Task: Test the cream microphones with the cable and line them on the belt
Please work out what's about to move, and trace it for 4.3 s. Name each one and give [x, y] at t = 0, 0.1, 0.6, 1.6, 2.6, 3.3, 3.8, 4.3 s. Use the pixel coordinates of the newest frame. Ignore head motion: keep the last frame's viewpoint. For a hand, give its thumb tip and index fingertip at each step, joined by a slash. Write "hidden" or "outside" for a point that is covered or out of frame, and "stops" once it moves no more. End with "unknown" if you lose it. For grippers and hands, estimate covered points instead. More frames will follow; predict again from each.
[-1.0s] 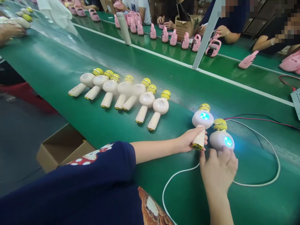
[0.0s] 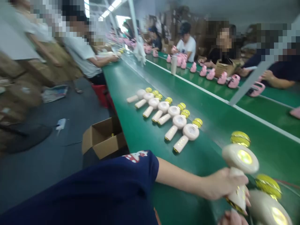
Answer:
cream microphone with gold head: [240, 167] [241, 167] [227, 148] [226, 149] [226, 150] [210, 147] [200, 144] [196, 146]
cream microphone with gold head: [269, 209] [269, 209] [269, 209] [269, 209] [269, 209] [269, 209] [269, 209] [274, 206]
white charging cable: [191, 224] [191, 223] [190, 217] [196, 212] [195, 213] [197, 217] [190, 212] [181, 207]
left hand: [246, 180]/[245, 186] [246, 181]/[246, 189] [255, 175]/[239, 165] [257, 181]/[238, 169] [257, 183]/[237, 168] unknown
right hand: [222, 178]/[212, 175] [213, 160]/[205, 156] [235, 194]/[220, 195] [234, 193]/[217, 192] [234, 195]/[217, 192] [267, 217]/[238, 205] outside outside

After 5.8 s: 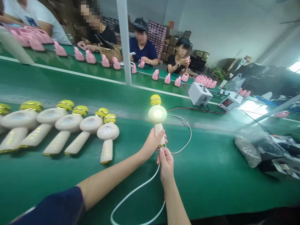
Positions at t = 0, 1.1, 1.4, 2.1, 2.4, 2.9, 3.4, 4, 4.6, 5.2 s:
cream microphone with gold head: [158, 120] [163, 127] [163, 124] [162, 123] stops
white charging cable: [127, 198] [123, 202] [125, 202] [142, 185] [142, 185] [141, 186] [140, 186] stops
left hand: [165, 129]/[162, 130] [162, 127]/[167, 136] [164, 131]/[164, 135] stops
right hand: [162, 149]/[156, 151] [164, 152]/[160, 157] [163, 150]/[159, 155] [162, 148]/[157, 153] stops

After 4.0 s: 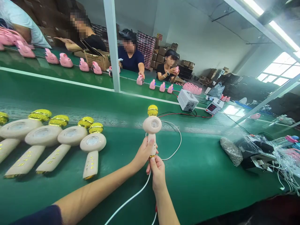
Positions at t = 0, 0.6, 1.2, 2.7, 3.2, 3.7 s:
cream microphone with gold head: [152, 130] [151, 130] [151, 131] [144, 130] [110, 151] [105, 153]
white charging cable: [129, 201] [128, 201] [127, 200] [113, 219] [116, 212] [118, 207]
left hand: [155, 138]/[154, 142] [154, 137]/[153, 142] [154, 138]/[153, 143] [151, 133]/[149, 138] [116, 158]/[113, 163] [99, 173]/[103, 166]
right hand: [152, 157]/[148, 162] [152, 156]/[147, 161] [151, 156]/[147, 161] [147, 160]/[144, 166] unknown

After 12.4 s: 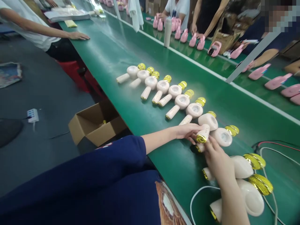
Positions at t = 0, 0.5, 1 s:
left hand: [205, 128]/[206, 134] [206, 127]/[209, 135] [201, 136]/[197, 129]
right hand: [207, 150]/[203, 138] [213, 152]/[221, 138] [209, 149]/[206, 138]

